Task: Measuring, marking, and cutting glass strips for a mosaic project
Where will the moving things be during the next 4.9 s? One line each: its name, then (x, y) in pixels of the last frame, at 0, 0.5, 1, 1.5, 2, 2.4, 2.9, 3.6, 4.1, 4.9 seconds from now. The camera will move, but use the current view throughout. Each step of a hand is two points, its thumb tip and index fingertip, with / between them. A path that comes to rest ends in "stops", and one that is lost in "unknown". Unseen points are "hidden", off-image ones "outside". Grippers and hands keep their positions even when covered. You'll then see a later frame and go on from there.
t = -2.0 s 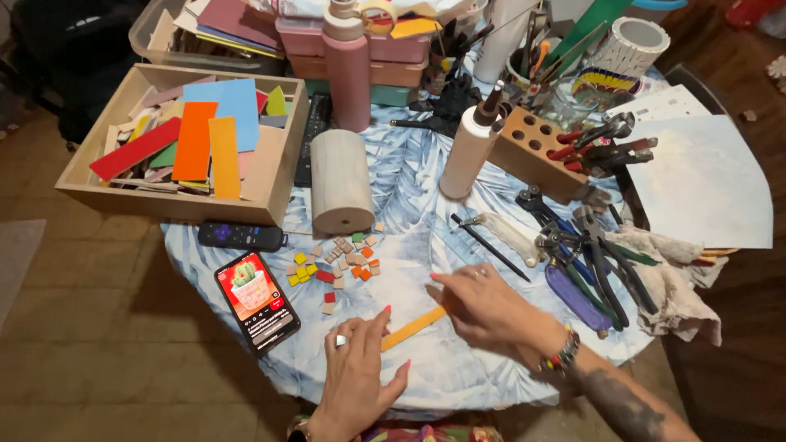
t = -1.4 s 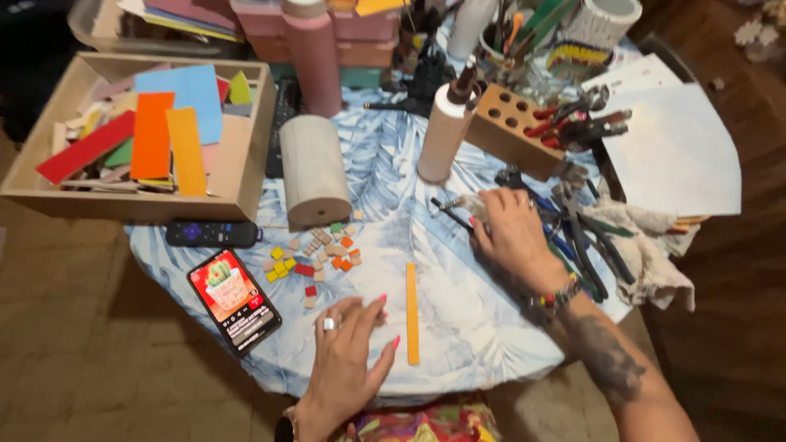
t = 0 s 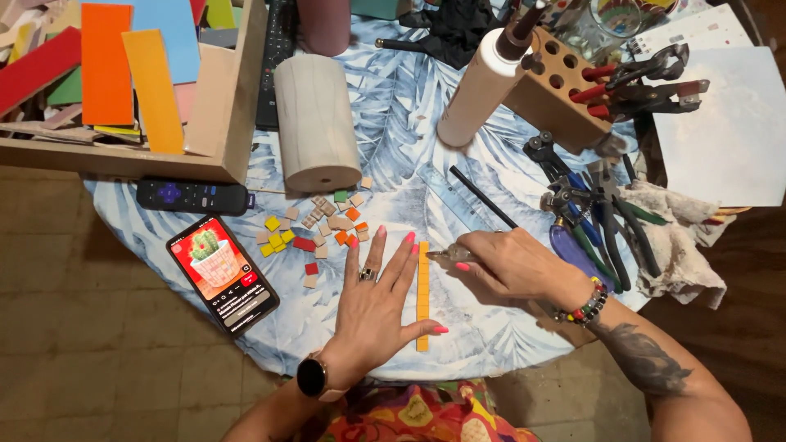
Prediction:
clear-handled glass cutter: (461, 254) (460, 254) (455, 256) (455, 256) (449, 259) (465, 265) (464, 270) (462, 270) stops
left hand: (444, 328)/(417, 248) (445, 332)/(417, 249) (450, 343)/(415, 256) (454, 351)/(418, 259) (456, 351)/(419, 260) (453, 359)/(416, 265) stops
right hand: (464, 264)/(462, 249) (464, 265)/(467, 254) (461, 270)/(470, 257) (460, 270)/(472, 258) (456, 272)/(465, 258) (471, 280)/(476, 263) (467, 283)/(471, 269) stops

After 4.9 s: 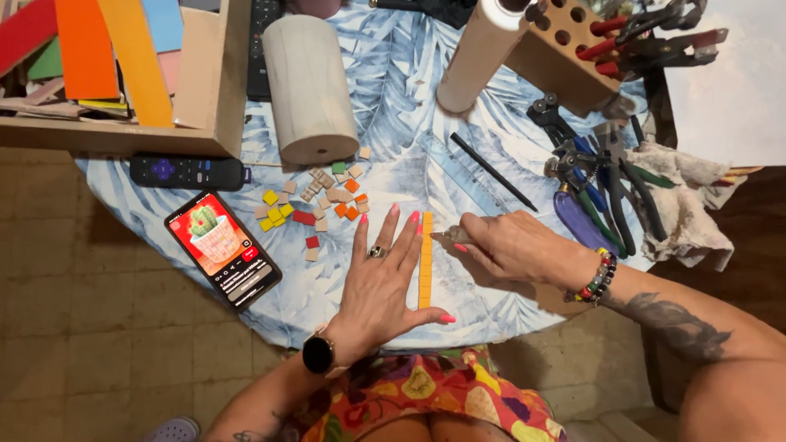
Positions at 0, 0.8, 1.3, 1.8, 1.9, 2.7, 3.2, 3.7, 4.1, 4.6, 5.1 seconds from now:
clear-handled glass cutter: (459, 236) (459, 238) (463, 247) (462, 248) (462, 247) (461, 249) (459, 248) (454, 248) (463, 259) stops
left hand: (454, 325)/(420, 235) (452, 321)/(419, 233) (451, 328)/(420, 239) (451, 329)/(419, 238) (451, 329)/(419, 238) (451, 331)/(417, 243) (452, 333)/(420, 244) (450, 332)/(419, 246) (446, 343)/(417, 252) stops
right hand: (464, 251)/(475, 238) (463, 254)/(465, 239) (467, 261)/(468, 246) (469, 260)/(469, 246) (466, 261)/(470, 247) (467, 261)/(472, 249) (461, 264)/(473, 250) (457, 263)/(468, 250) (469, 273)/(467, 255) (469, 272)/(467, 257) (467, 274)/(477, 259)

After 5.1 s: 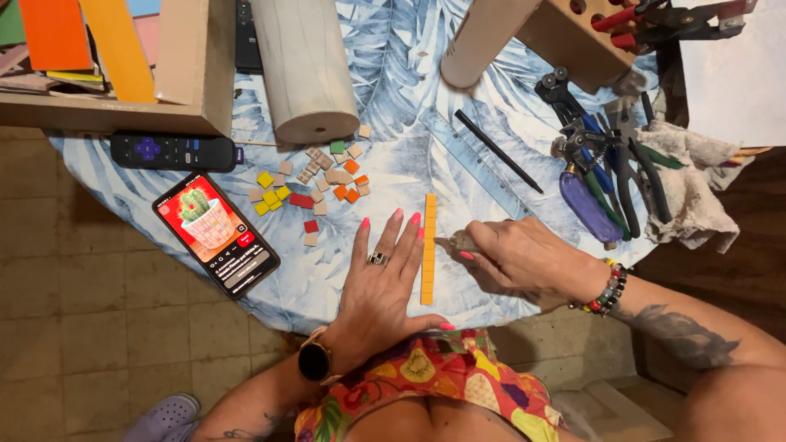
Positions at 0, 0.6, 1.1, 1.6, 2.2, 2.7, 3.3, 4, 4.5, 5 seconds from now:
clear-handled glass cutter: (464, 242) (455, 242) (467, 250) (466, 253) (459, 251) (465, 254) (467, 263) (454, 263) (465, 274) (467, 275)
left hand: (454, 332)/(421, 239) (452, 333)/(421, 240) (449, 334)/(419, 244) (454, 337)/(422, 244) (454, 339)/(421, 249) (449, 342)/(420, 253) (451, 343)/(422, 255) (456, 343)/(424, 258) (445, 345)/(421, 262) (445, 348)/(424, 265)
right hand: (472, 259)/(481, 243) (463, 262)/(472, 245) (475, 265)/(475, 248) (473, 268)/(471, 250) (467, 270)/(475, 255) (473, 269)/(473, 252) (476, 276)/(474, 259) (463, 283)/(472, 266) (475, 289)/(474, 269) (477, 289)/(475, 271)

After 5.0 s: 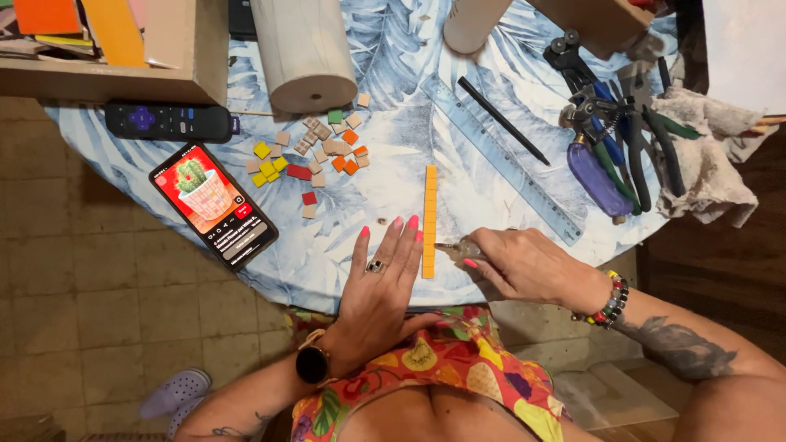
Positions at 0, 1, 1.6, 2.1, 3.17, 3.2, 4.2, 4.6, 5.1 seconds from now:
clear-handled glass cutter: (468, 250) (480, 239) (465, 251) (462, 251) (461, 259) (462, 260) (455, 264) (459, 257) (467, 275)
left hand: (444, 322)/(422, 239) (433, 290)/(412, 232) (445, 316)/(416, 244) (448, 324)/(417, 247) (448, 328)/(416, 254) (448, 328)/(416, 255) (446, 335)/(419, 260) (442, 333)/(419, 256) (438, 342)/(420, 267)
right hand: (478, 264)/(476, 246) (480, 254)/(478, 234) (473, 265)/(472, 244) (469, 268)/(478, 252) (472, 274)/(471, 254) (473, 274)/(471, 254) (463, 283)/(472, 267) (464, 274)/(461, 257) (476, 288)/(475, 270)

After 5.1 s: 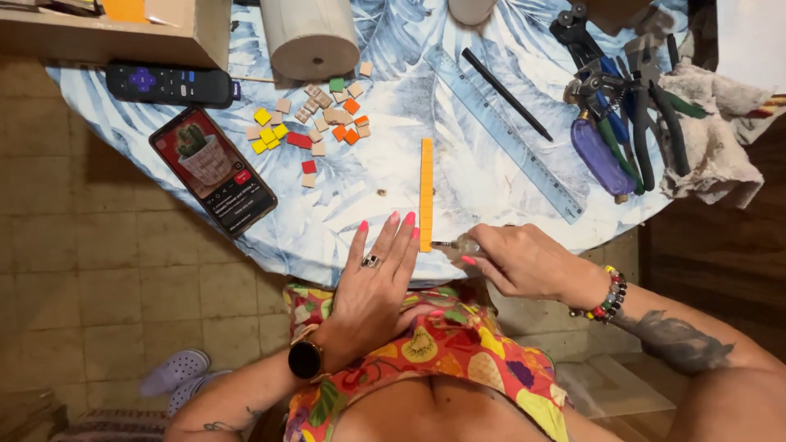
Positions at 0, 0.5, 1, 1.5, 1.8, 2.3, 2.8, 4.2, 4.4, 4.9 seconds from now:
narrow yellow-orange tile strip: (426, 195) (425, 197) (425, 196) (425, 195) (424, 196) (426, 196) (428, 199) (422, 191) (415, 195) (393, 197)
clear-handled glass cutter: (465, 247) (462, 242) (464, 246) (461, 246) (457, 246) (446, 246) (475, 225) (523, 82) stops
black-handled running pliers: (650, 96) (650, 96) (650, 96) (650, 96) (650, 96) (650, 96) (650, 96) (648, 104) (647, 101) (669, 94)
left hand: (435, 312)/(419, 234) (435, 312)/(416, 231) (427, 318)/(417, 235) (428, 316)/(417, 234) (421, 289)/(418, 237) (441, 317)/(419, 239) (408, 271)/(396, 221) (414, 210)/(391, 187) (409, 216)/(389, 219) (403, 220)/(403, 197)
right hand: (475, 259)/(474, 242) (472, 257)/(471, 236) (475, 259)/(472, 240) (472, 260)/(474, 244) (467, 261)/(472, 248) (455, 262)/(462, 247) (493, 234)/(498, 214) (631, 126)/(678, 124) (639, 138)/(688, 129) (681, 132)/(670, 139)

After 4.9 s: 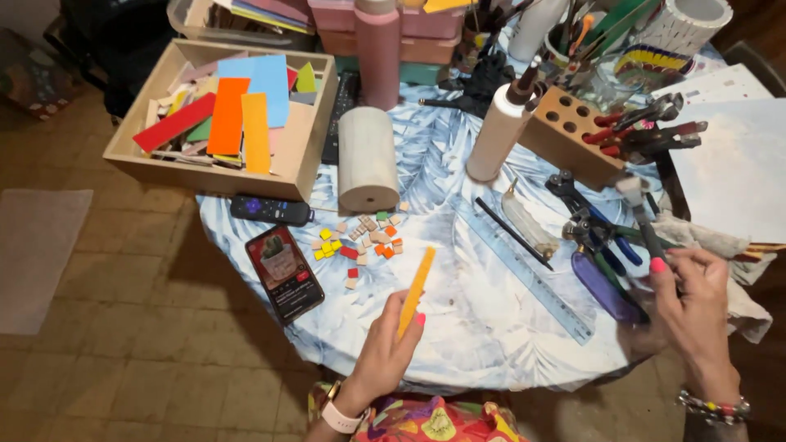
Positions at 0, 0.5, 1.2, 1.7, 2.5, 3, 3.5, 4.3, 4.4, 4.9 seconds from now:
narrow yellow-orange tile strip: (415, 295) (426, 275) (431, 277) (435, 277) (435, 279) (436, 278) (435, 282) stops
black-handled running pliers: (648, 236) (502, 271) (495, 266) (496, 266) (495, 268) (494, 271) (494, 278) stops
left hand: (423, 315)/(425, 299) (433, 301)/(438, 286) (439, 313)/(440, 292) (443, 317)/(440, 292) (443, 321)/(441, 292) (443, 322)/(440, 295) (445, 323)/(443, 284) (444, 319)/(443, 290) stops
right hand: (657, 265)/(654, 271) (532, 291)/(513, 290) (523, 285)/(508, 293) (524, 285)/(502, 288) (521, 287)/(508, 302) (522, 292)/(504, 293) (523, 296)/(507, 300) (525, 297)/(506, 298) (525, 299)/(506, 300) (522, 301)/(508, 310)

